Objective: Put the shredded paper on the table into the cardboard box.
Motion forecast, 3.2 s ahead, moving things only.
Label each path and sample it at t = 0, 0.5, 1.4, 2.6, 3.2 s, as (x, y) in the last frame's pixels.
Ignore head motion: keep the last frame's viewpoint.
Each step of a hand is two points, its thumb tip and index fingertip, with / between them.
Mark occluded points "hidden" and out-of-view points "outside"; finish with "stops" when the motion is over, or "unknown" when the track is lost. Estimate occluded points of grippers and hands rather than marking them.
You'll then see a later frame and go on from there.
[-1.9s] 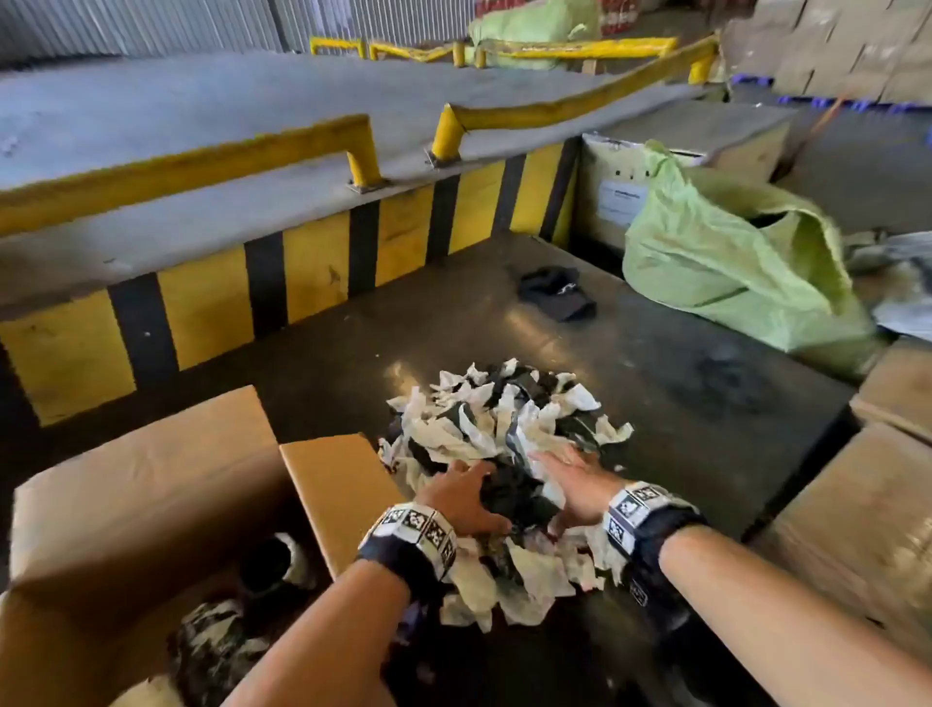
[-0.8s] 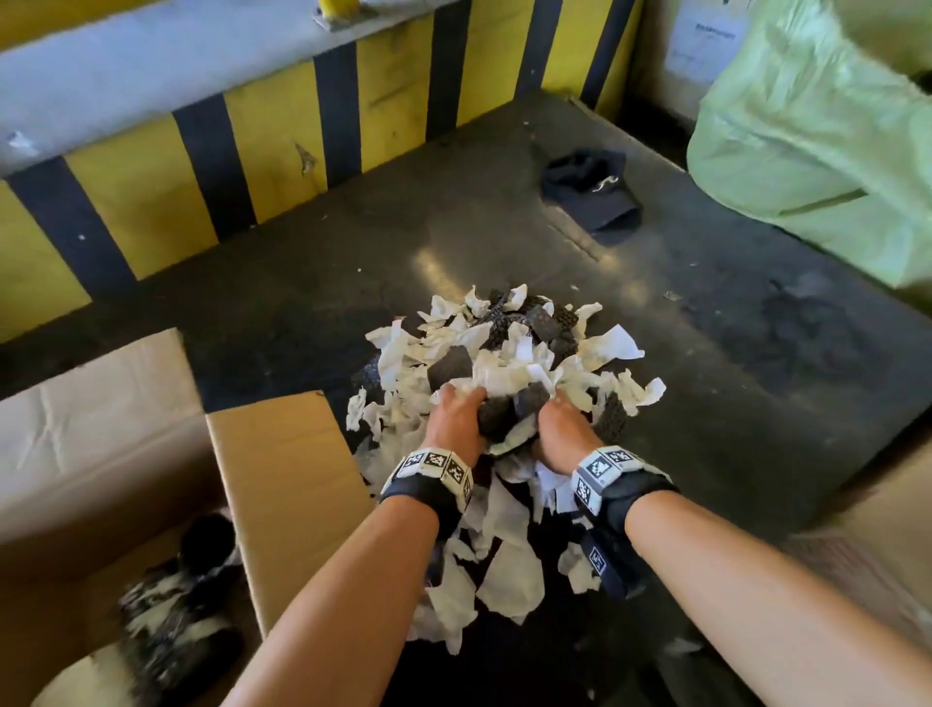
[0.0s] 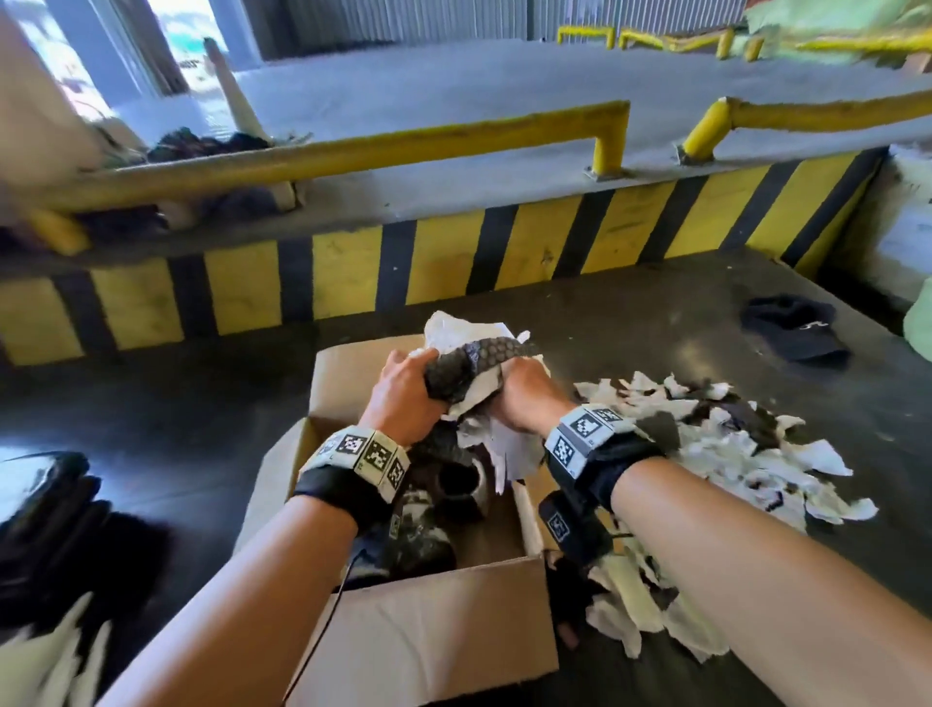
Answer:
bunch of white and black shredded paper: (475, 372) (388, 435) (438, 476) stops
bunch of white and black shredded paper: (714, 430) (714, 430) (714, 430) (655, 439) (672, 424)
left hand: (446, 400)/(442, 371) (383, 489)/(366, 441) (468, 413)/(453, 401) (640, 471)/(645, 409) (656, 417)/(666, 397)
right hand: (480, 401)/(493, 399) (418, 492)/(424, 476) (464, 421)/(466, 411) (702, 467)/(682, 408) (715, 430)/(709, 410)

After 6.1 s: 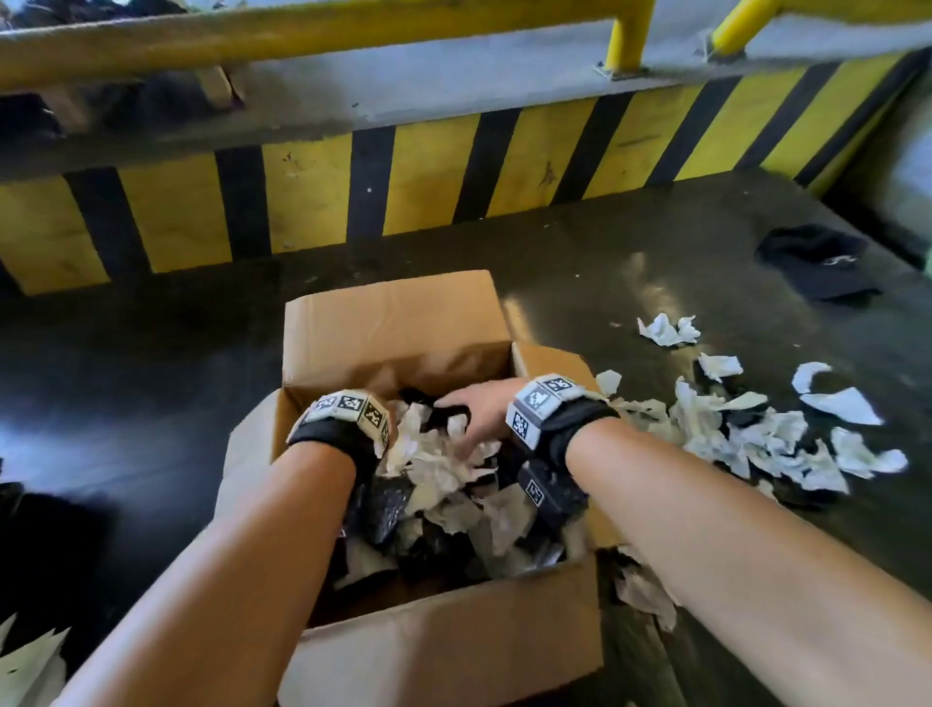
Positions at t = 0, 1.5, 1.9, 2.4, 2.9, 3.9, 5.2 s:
bunch of white shredded paper: (699, 426) (694, 438) (715, 443) (740, 370) (489, 356) (414, 469) (414, 472)
left hand: (386, 441)/(382, 422) (682, 477)/(674, 433) (699, 463)/(687, 434) (721, 384)/(710, 345) (465, 388)/(453, 338) (401, 525)/(388, 496) (379, 508)/(360, 475)
right hand: (450, 471)/(440, 412) (735, 501)/(703, 423) (756, 455)/(719, 437) (758, 394)/(745, 358) (503, 384)/(499, 340) (415, 504)/(429, 459) (449, 483)/(425, 427)

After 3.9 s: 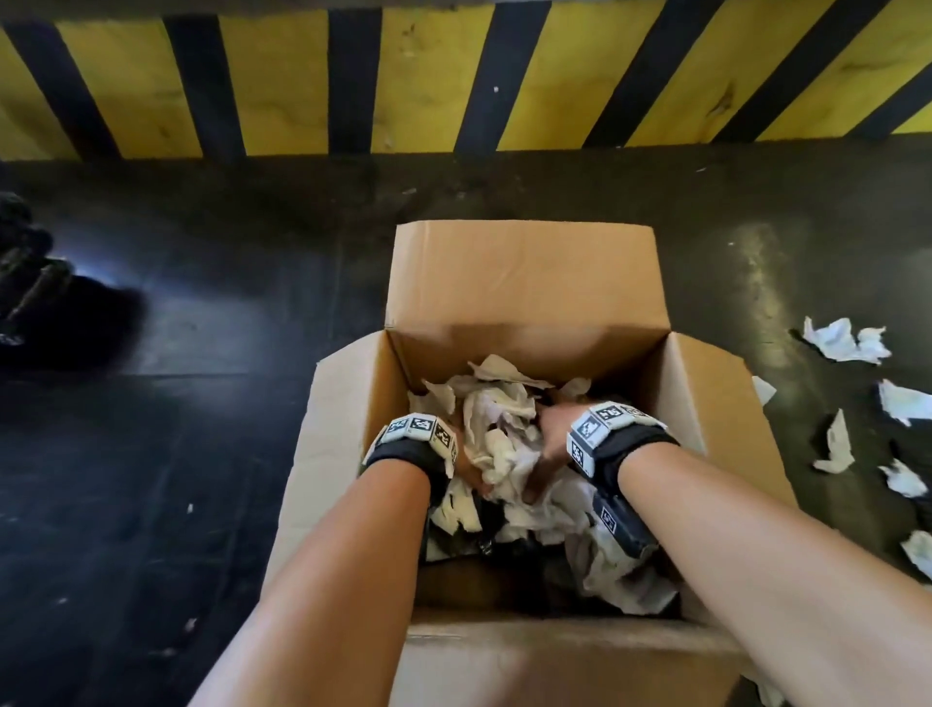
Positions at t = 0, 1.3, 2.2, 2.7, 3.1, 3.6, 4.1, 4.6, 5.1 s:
bunch of white shredded paper: (499, 437) (511, 453) (500, 417) (500, 417) (500, 417) (500, 417) (500, 417) (500, 417) hidden
bunch of white paper scraps with black strip: (881, 653) (881, 653) (881, 653) (875, 633) (891, 611) (862, 582) (871, 553) outside (700, 316)
left hand: (470, 485)/(456, 446) (469, 487)/(448, 439) outside outside/(816, 589) outside/(836, 539) (854, 610)/(832, 560) (855, 590)/(855, 541) outside (682, 360)/(659, 301)
right hand: (518, 502)/(524, 436) (550, 477)/(529, 403) outside outside outside (904, 648)/(885, 544) (907, 580)/(906, 560) outside (760, 348)/(773, 329)

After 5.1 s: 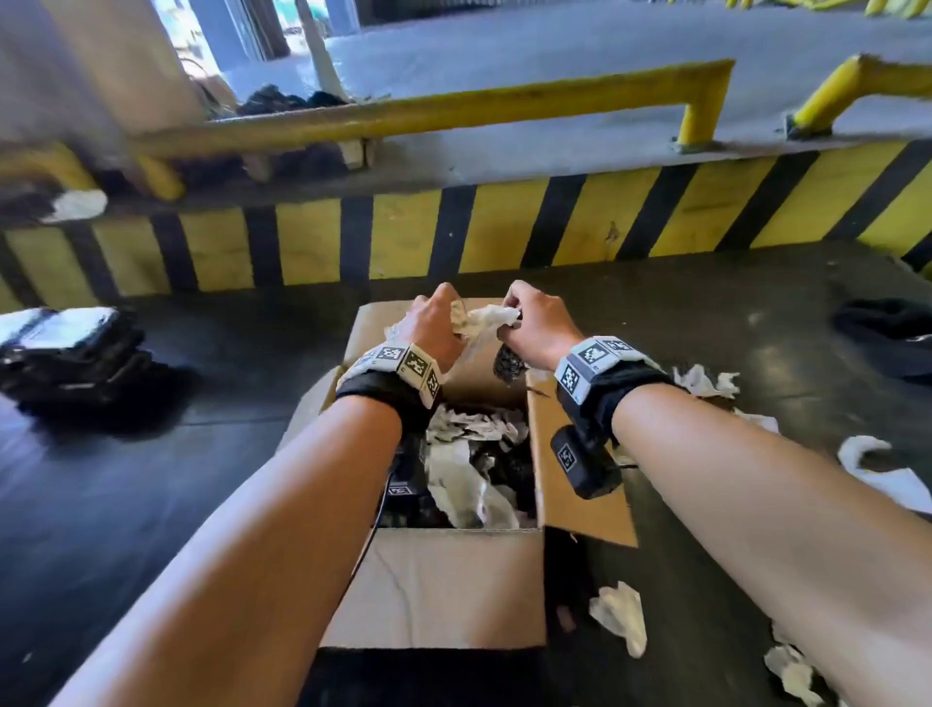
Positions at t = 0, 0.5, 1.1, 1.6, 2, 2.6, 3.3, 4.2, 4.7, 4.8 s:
bunch of white paper scraps with black strip: (485, 321) (419, 410) (446, 462) (432, 437) (397, 436) stops
white paper scrap: (620, 615) (620, 615) (620, 615) (620, 615) (620, 615) (645, 583) (673, 546) (679, 507) (682, 485) (690, 450)
crumpled white paper scraps: (794, 671) (794, 671) (794, 671) (794, 671) (794, 671) (784, 651) (757, 556) (675, 479) (699, 495) (701, 458)
left hand: (469, 339)/(455, 311) (406, 414)/(396, 392) (433, 487)/(417, 440) (418, 458)/(413, 400) (566, 414)/(559, 370) (676, 666)/(663, 562) (659, 551)/(631, 526) (615, 515)/(596, 501) (672, 504)/(672, 493) (679, 465)/(675, 455)
right hand: (502, 329)/(509, 319) (427, 428)/(436, 391) (461, 463)/(470, 436) (432, 464)/(439, 402) (612, 435)/(604, 404) (780, 695)/(790, 622) (756, 578)/(781, 559) (683, 508)/(687, 472) (723, 514)/(707, 486) (719, 481)/(707, 452)

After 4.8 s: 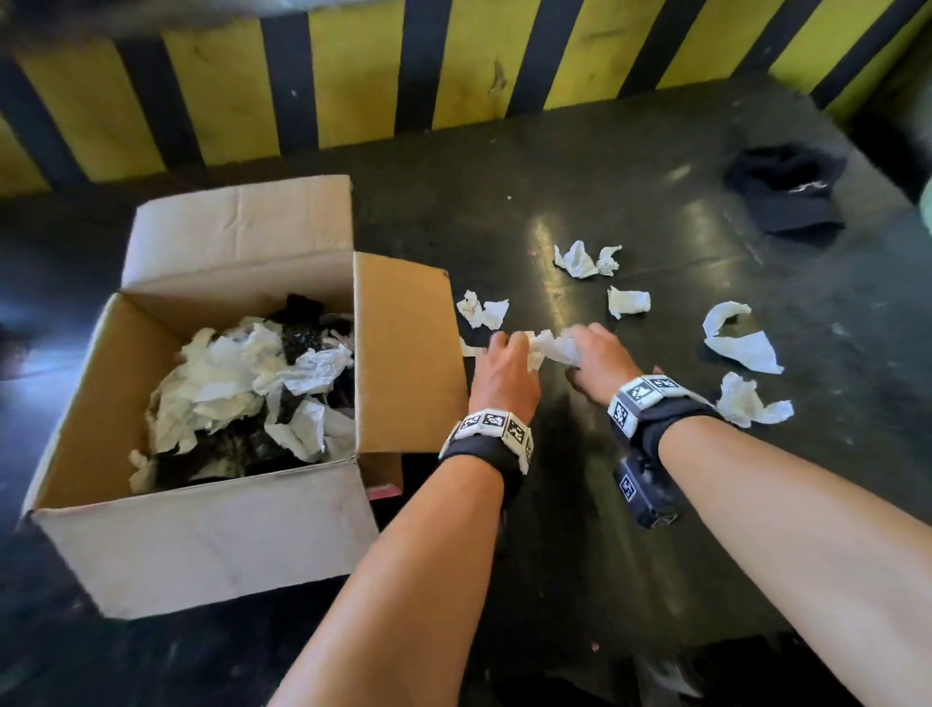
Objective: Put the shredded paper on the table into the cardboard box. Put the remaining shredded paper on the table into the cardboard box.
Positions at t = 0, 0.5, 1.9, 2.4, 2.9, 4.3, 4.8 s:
white paper scrap: (534, 350) (215, 242) (217, 359) hidden hidden hidden hidden
crumpled white paper scraps: (564, 350) (304, 224) (318, 373) (318, 369) (318, 369) hidden hidden
left hand: (528, 365)/(526, 354) (230, 262)/(221, 237) (236, 399)/(239, 374) (188, 368)/(196, 326) unknown
right hand: (575, 373)/(567, 343) (336, 252)/(336, 218) (316, 410)/(333, 382) (259, 343)/(279, 304) unknown

